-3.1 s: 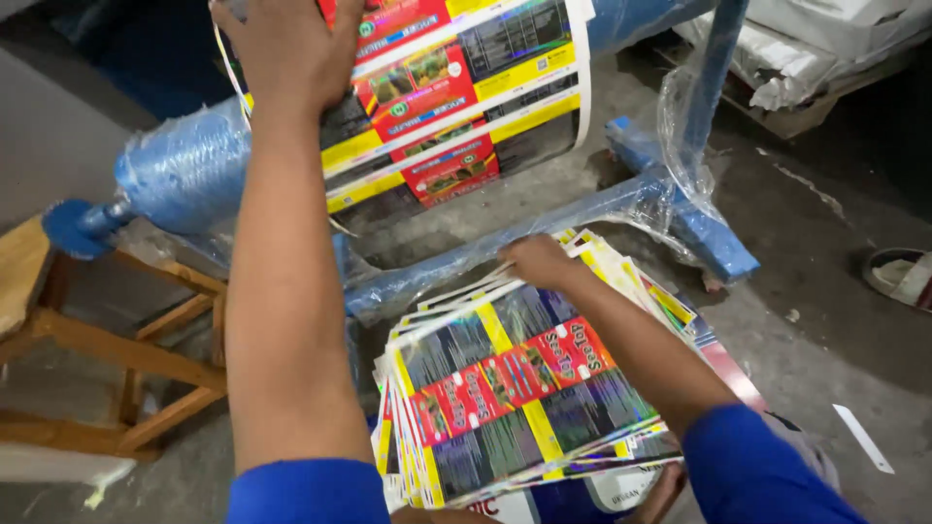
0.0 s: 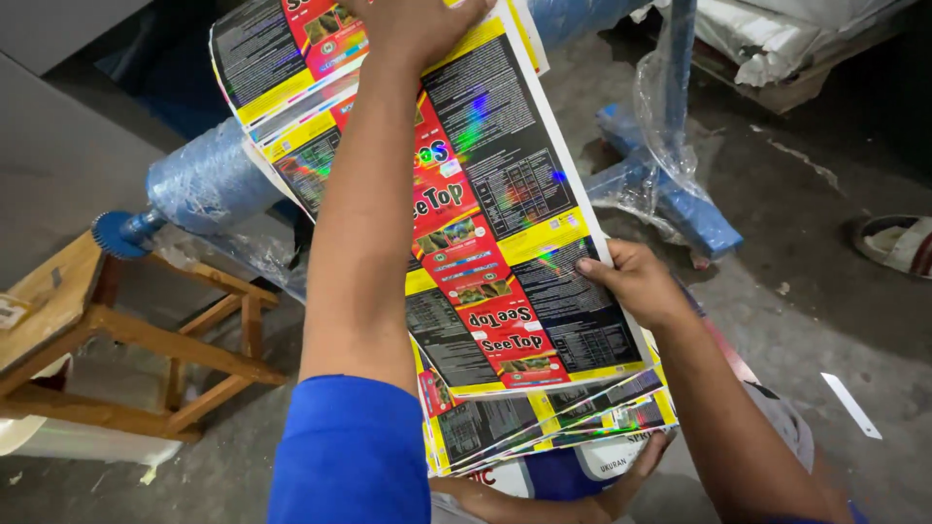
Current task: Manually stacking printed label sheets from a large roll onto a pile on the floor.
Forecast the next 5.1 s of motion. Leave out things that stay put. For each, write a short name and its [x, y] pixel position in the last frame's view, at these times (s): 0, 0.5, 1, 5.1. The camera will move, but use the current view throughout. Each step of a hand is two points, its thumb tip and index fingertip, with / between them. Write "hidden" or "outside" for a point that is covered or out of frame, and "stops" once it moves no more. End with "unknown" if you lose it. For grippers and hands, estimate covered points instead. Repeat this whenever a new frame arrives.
printed label sheet: [459, 233] [437, 253] [519, 354] hidden
right hand: [581, 266]/[569, 261] [542, 313]/[546, 307] [515, 282]/[507, 270] [551, 100]/[543, 71]

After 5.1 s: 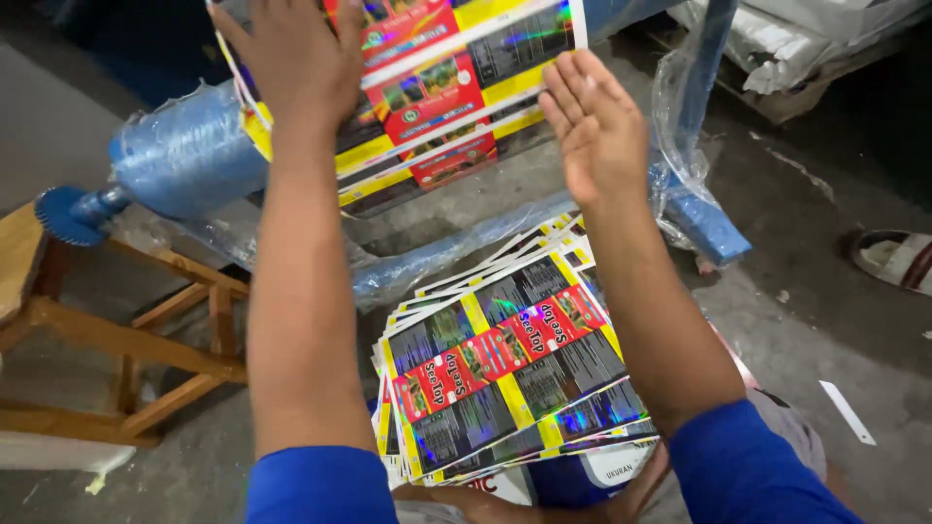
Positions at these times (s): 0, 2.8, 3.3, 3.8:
printed label sheet: hidden [494, 209] [544, 345] [519, 342]
right hand: [591, 88]/[582, 57] [580, 255]/[571, 249] [541, 281]/[540, 272] [579, 75]/[570, 47]

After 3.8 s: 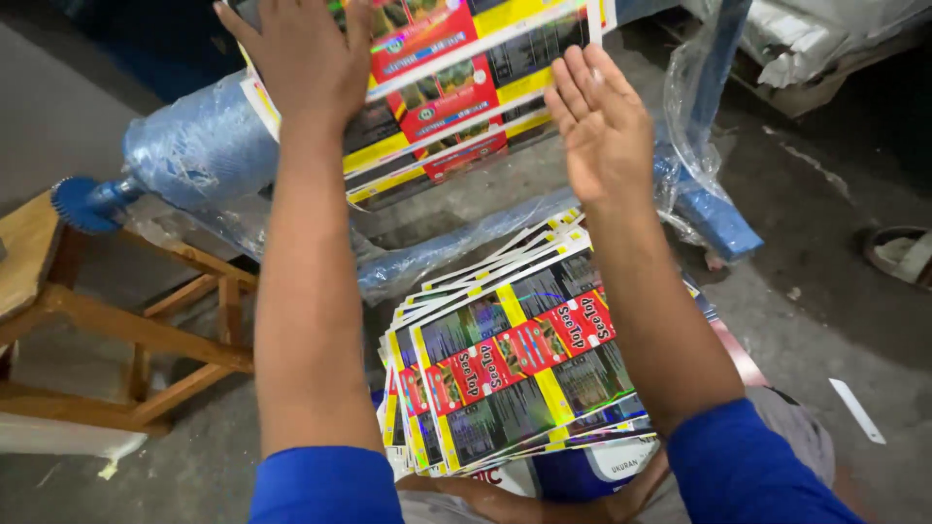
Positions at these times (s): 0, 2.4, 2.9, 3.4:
printed label sheet: hidden [504, 222] [532, 366] [526, 355]
right hand: [597, 80]/[588, 52] [610, 279]/[603, 284] [559, 293]/[554, 282] [594, 103]/[588, 74]

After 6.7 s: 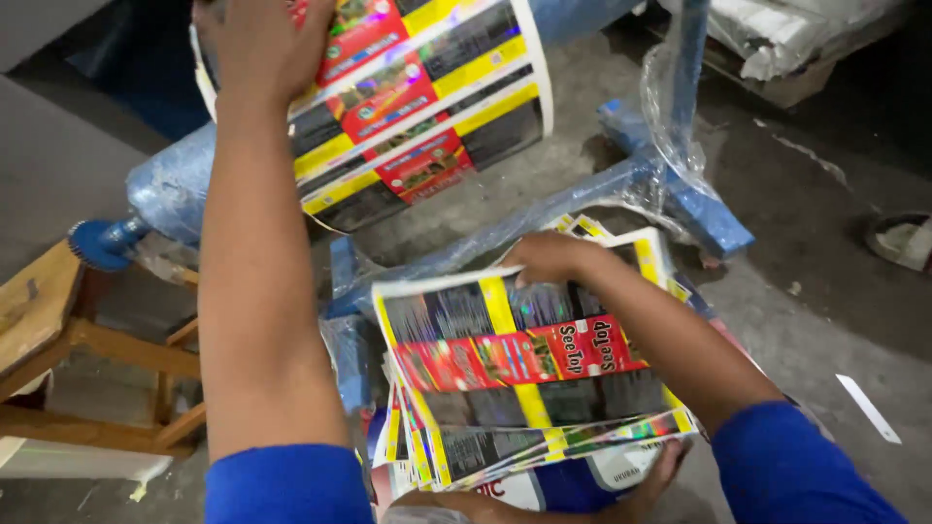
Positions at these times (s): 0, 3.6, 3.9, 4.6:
large roll of printed labels: [386, 87] hidden hidden [400, 74]
printed label sheet: hidden [512, 376] [496, 399] [496, 399]
right hand: [520, 289]/[513, 279] [533, 302]/[525, 283] [540, 130]/[537, 107] [554, 129]/[544, 139]

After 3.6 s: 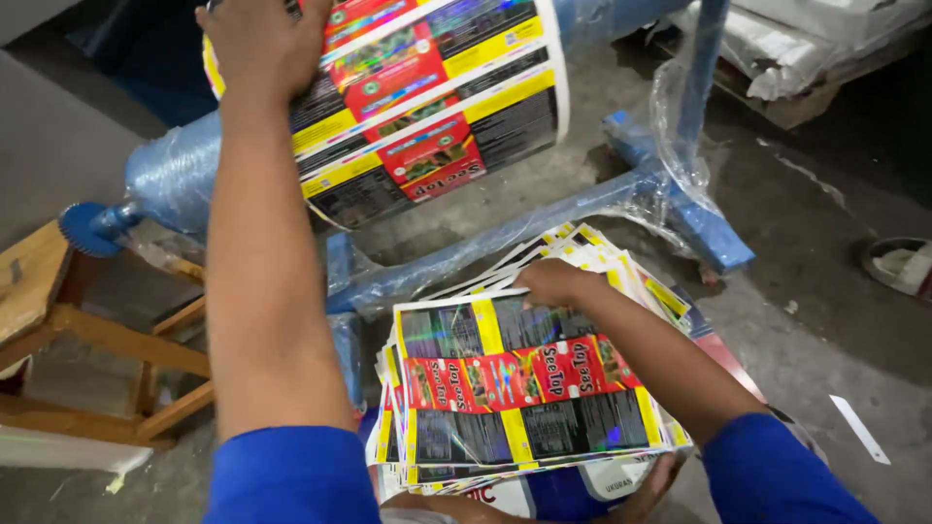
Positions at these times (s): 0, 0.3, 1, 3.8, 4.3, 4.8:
printed label sheet: [507, 378] [490, 400] [490, 400] [490, 400] [490, 400] hidden
printed label sheet: hidden hidden [420, 95] [464, 242] [514, 360] [489, 377]
right hand: [529, 305]/[522, 287] [547, 134]/[544, 111] [558, 134]/[548, 144] [588, 274]/[578, 274] [535, 285]/[527, 270] [586, 100]/[573, 75]

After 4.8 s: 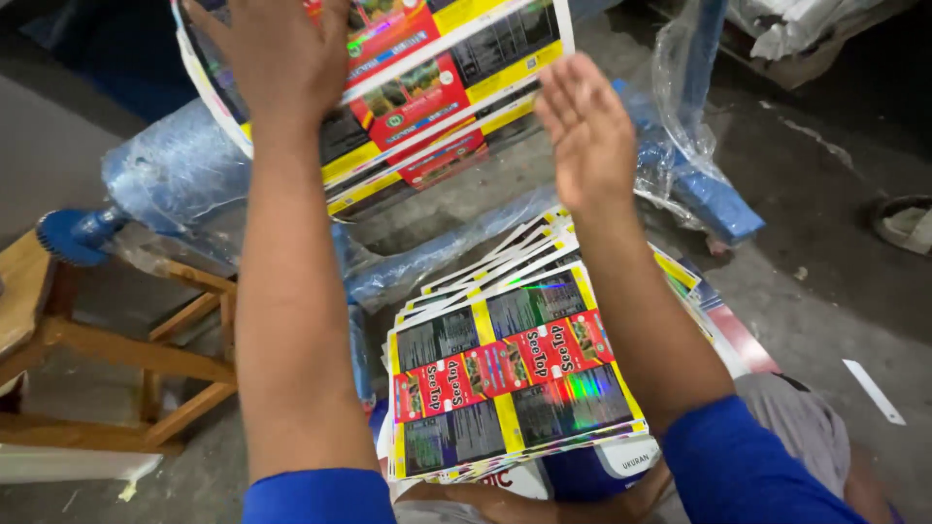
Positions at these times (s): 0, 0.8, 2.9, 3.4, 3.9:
large roll of printed labels: [400, 80] [383, 55] hidden [410, 77] [420, 86]
printed label sheet: hidden [432, 165] [455, 282] [524, 359] [496, 370]
left hand: outside [352, 40]/outside unknown
right hand: [591, 87]/[576, 59] [596, 218]/[589, 220] [580, 343]/[590, 345] [527, 284]/[516, 274] [595, 53]/[589, 21]

